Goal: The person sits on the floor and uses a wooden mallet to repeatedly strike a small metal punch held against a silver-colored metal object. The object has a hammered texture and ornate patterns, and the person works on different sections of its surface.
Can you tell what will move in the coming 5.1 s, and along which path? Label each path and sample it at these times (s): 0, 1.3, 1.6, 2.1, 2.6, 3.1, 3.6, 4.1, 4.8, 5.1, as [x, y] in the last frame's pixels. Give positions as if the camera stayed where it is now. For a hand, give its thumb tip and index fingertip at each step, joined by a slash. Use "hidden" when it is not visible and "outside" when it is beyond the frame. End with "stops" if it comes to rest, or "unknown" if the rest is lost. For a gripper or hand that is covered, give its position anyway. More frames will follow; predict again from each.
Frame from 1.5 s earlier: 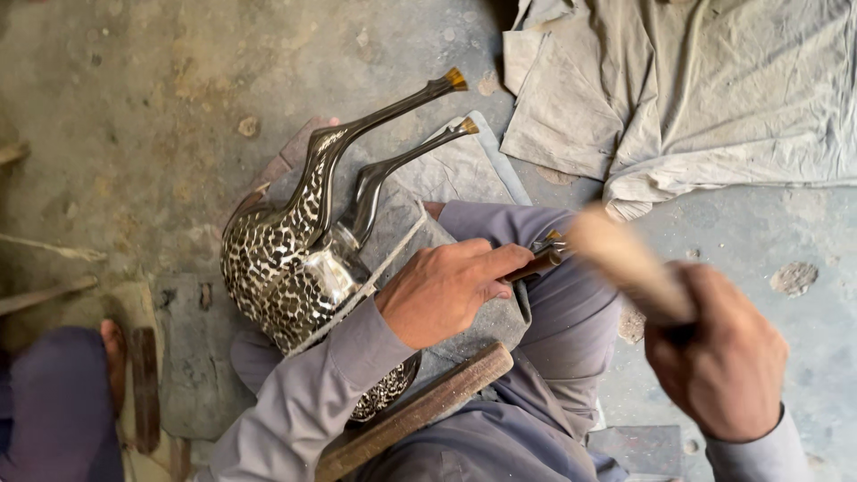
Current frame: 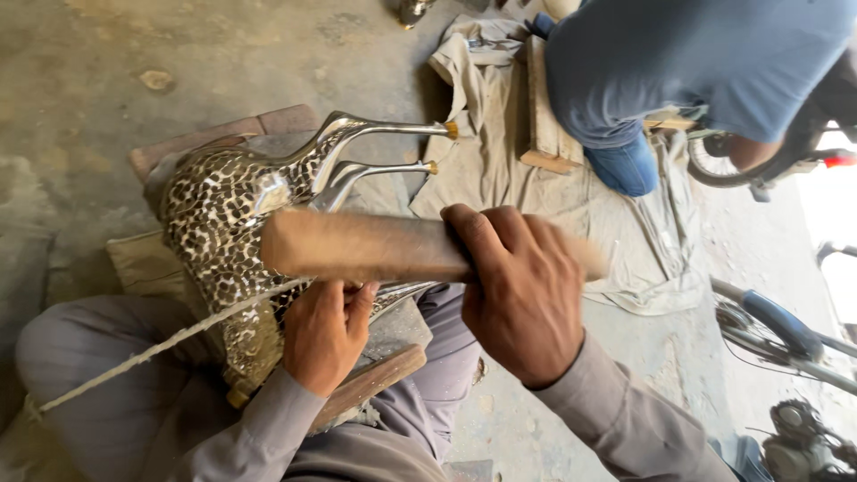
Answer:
wooden mallet: [431, 249] [502, 320] [477, 352] [474, 356] [476, 354] [484, 339] [486, 320] [521, 327] [491, 342] [499, 343]
small metal punch: hidden [322, 306] [234, 387] [231, 403] [256, 383] [360, 338] [369, 340] [366, 334] stops
left hand: [379, 281]/[357, 288] [361, 315]/[346, 307] [270, 403]/[252, 379] [269, 418]/[244, 392] [282, 394]/[262, 365] [375, 349]/[372, 328] [376, 354]/[380, 327] [375, 351]/[375, 324] [370, 354]/[382, 330] [370, 352]/[376, 320]
right hand: [478, 264]/[454, 211] [467, 322]/[480, 318] [450, 339]/[450, 344] [449, 348]/[449, 351] [452, 350]/[452, 350] [470, 365]/[490, 342] [495, 332]/[489, 293] [495, 344]/[514, 312] [505, 342]/[492, 309] [504, 359]/[509, 319]

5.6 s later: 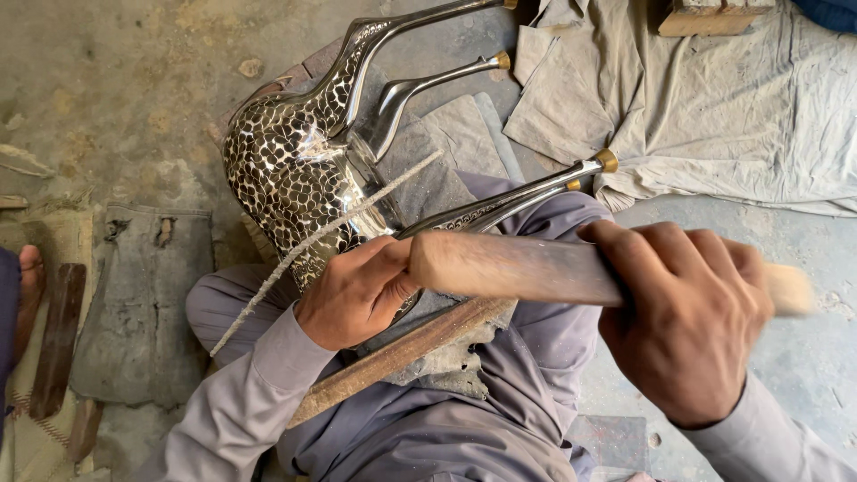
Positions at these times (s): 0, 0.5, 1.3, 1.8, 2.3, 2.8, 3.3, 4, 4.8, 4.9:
wooden mallet: [603, 273] [591, 246] [634, 280] [635, 288] [613, 291] [591, 288] [581, 306] [569, 307] [598, 278] [619, 267]
small metal punch: [421, 272] [423, 279] [429, 289] [430, 291] [432, 289] [433, 286] [411, 277] [377, 264] [432, 261] [430, 259]
left hand: [424, 277]/[423, 249] [429, 293]/[427, 270] [430, 302]/[435, 279] [431, 308]/[439, 281] [432, 309]/[440, 281] [430, 306]/[446, 269] [432, 300]/[442, 264] [398, 278]/[400, 235] [438, 286]/[442, 243] [436, 284]/[438, 244]
right hand: [617, 279]/[597, 229] [610, 240]/[597, 213] [582, 296]/[588, 275] [595, 300]/[605, 273] [598, 304]/[617, 261] [602, 309]/[615, 263] [607, 335]/[600, 280] [569, 346]/[587, 296] [566, 343]/[602, 281] [576, 333]/[626, 270]

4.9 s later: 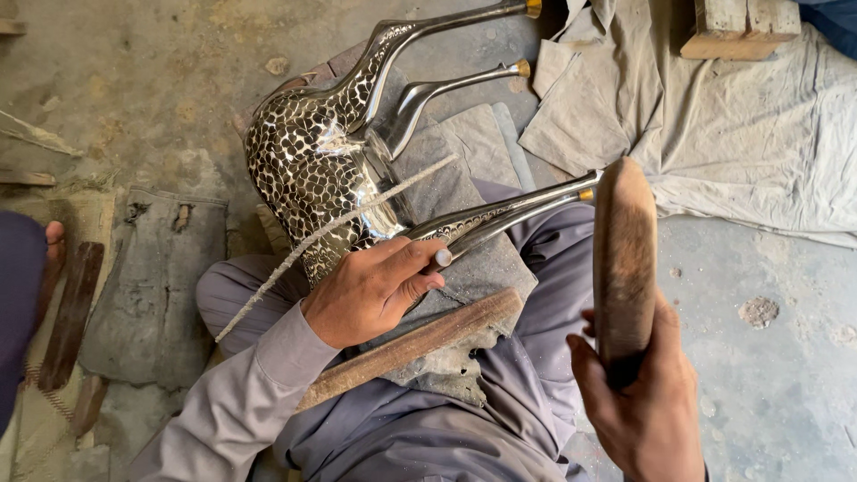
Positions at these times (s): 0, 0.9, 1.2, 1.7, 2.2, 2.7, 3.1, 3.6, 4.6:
wooden mallet: [625, 278] [569, 297] [605, 335] [579, 328] [595, 315] [595, 318] [559, 319] [591, 316] [600, 313]
small metal punch: [437, 258] hidden hidden hidden [398, 281] [372, 322] [389, 335] [382, 330] [389, 324]
left hand: [441, 284]/[446, 244] [422, 299]/[427, 276] [423, 320]/[416, 296] [429, 339]/[409, 294] [424, 294]/[417, 263] [400, 311]/[371, 298] [405, 322]/[389, 319] [368, 308]/[389, 300] [385, 320]/[388, 305]
right hand: [578, 342]/[632, 282] [603, 335]/[592, 253] [575, 319]/[553, 260] [592, 319]/[575, 259] [615, 327]/[598, 283] [593, 300]/[601, 259] [544, 307]/[508, 260] [545, 310]/[513, 274] [546, 304]/[541, 282]

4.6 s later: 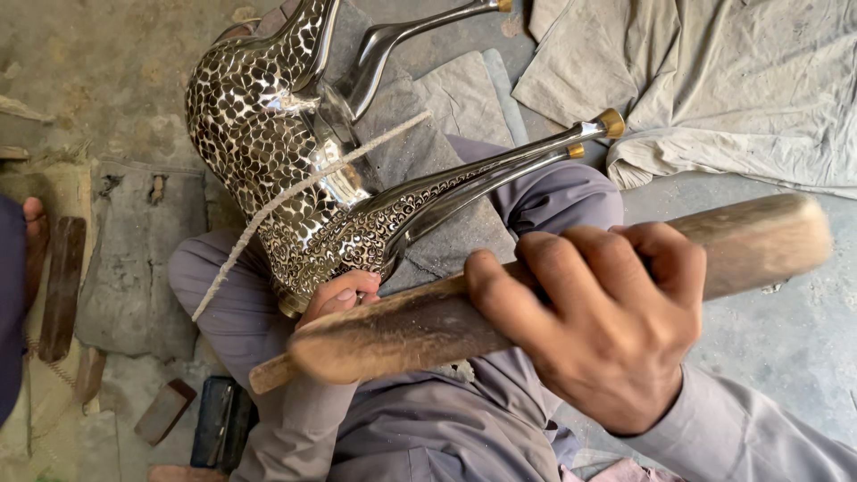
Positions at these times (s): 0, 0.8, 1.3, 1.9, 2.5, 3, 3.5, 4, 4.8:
wooden mallet: [562, 289] [566, 309] [600, 290] [637, 299] [688, 303] [691, 309] [679, 312] [629, 311] [672, 326]
small metal punch: [359, 297] [270, 301] [411, 262] [435, 270] [437, 273] [437, 273] [439, 274] [442, 274] [445, 271]
left hand: [354, 293]/[358, 277] [301, 290]/[267, 276] [403, 291]/[415, 253] [414, 292]/[428, 262] [416, 294]/[425, 267] [413, 293]/[425, 267] [417, 293]/[426, 268] [412, 295]/[430, 266] [416, 286]/[439, 261]
right hand: [504, 279]/[493, 256] [579, 324]/[586, 247] [561, 353]/[593, 306] [566, 362]/[606, 312] [583, 350]/[606, 326] [589, 354]/[631, 329] [585, 353]/[619, 325] [563, 350]/[603, 324] [578, 362]/[633, 325]

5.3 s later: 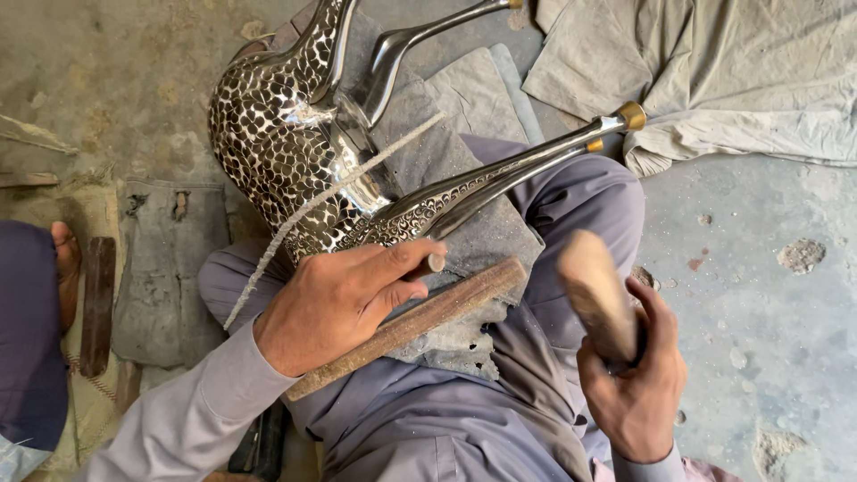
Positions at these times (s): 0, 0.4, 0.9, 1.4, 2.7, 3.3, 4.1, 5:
wooden mallet: [605, 305] [590, 294] [580, 300] [577, 298] [590, 273] [542, 277] [498, 291] [574, 268]
small metal punch: [427, 265] [417, 298] [418, 294] [419, 292] [368, 306] hidden hidden hidden
left hand: [424, 295]/[435, 243] [411, 303]/[421, 279] [409, 302]/[428, 276] [414, 305]/[424, 271] [397, 300]/[372, 286] [387, 305]/[376, 277] [377, 293]/[365, 268] [392, 293]/[378, 267]
right hand: [600, 341]/[637, 286] [604, 310]/[613, 267] [599, 325]/[590, 271] [596, 319]/[603, 267] [614, 278]/[600, 235] [562, 280]/[528, 227] [556, 303]/[533, 229] [580, 257]/[556, 209]

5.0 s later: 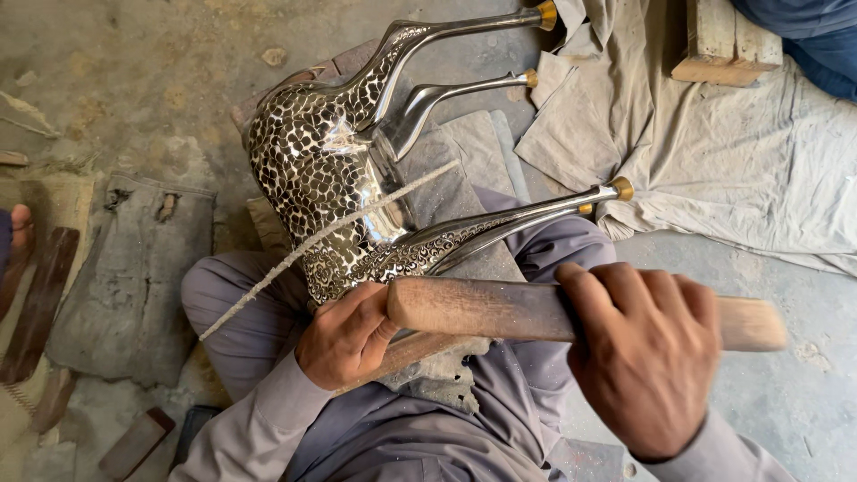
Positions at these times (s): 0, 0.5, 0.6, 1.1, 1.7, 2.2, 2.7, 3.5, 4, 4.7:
wooden mallet: [583, 313] [560, 320] [551, 317] [447, 386] [448, 379] [513, 348] [531, 337] [589, 324] [596, 334] [592, 324]
small metal punch: hidden [332, 342] [335, 343] [350, 350] [352, 350] [348, 355] [393, 366] [464, 384] [466, 334] [474, 351]
left hand: [403, 321]/[398, 294] [364, 327]/[337, 311] [385, 345]/[362, 317] [370, 320]/[336, 320] [379, 320]/[363, 333] [363, 325]/[377, 306] [373, 358]/[314, 342] [481, 380]/[477, 366] [490, 330]/[475, 311] [495, 347]/[489, 323]
right hand: [586, 305]/[574, 261] [575, 324]/[563, 267] [543, 307]/[546, 262] [491, 348]/[475, 286] [498, 353]/[482, 290] [510, 337]/[493, 302] [529, 323]/[526, 280] [565, 317]/[570, 322] [571, 321]/[574, 332] [569, 312]/[576, 321]

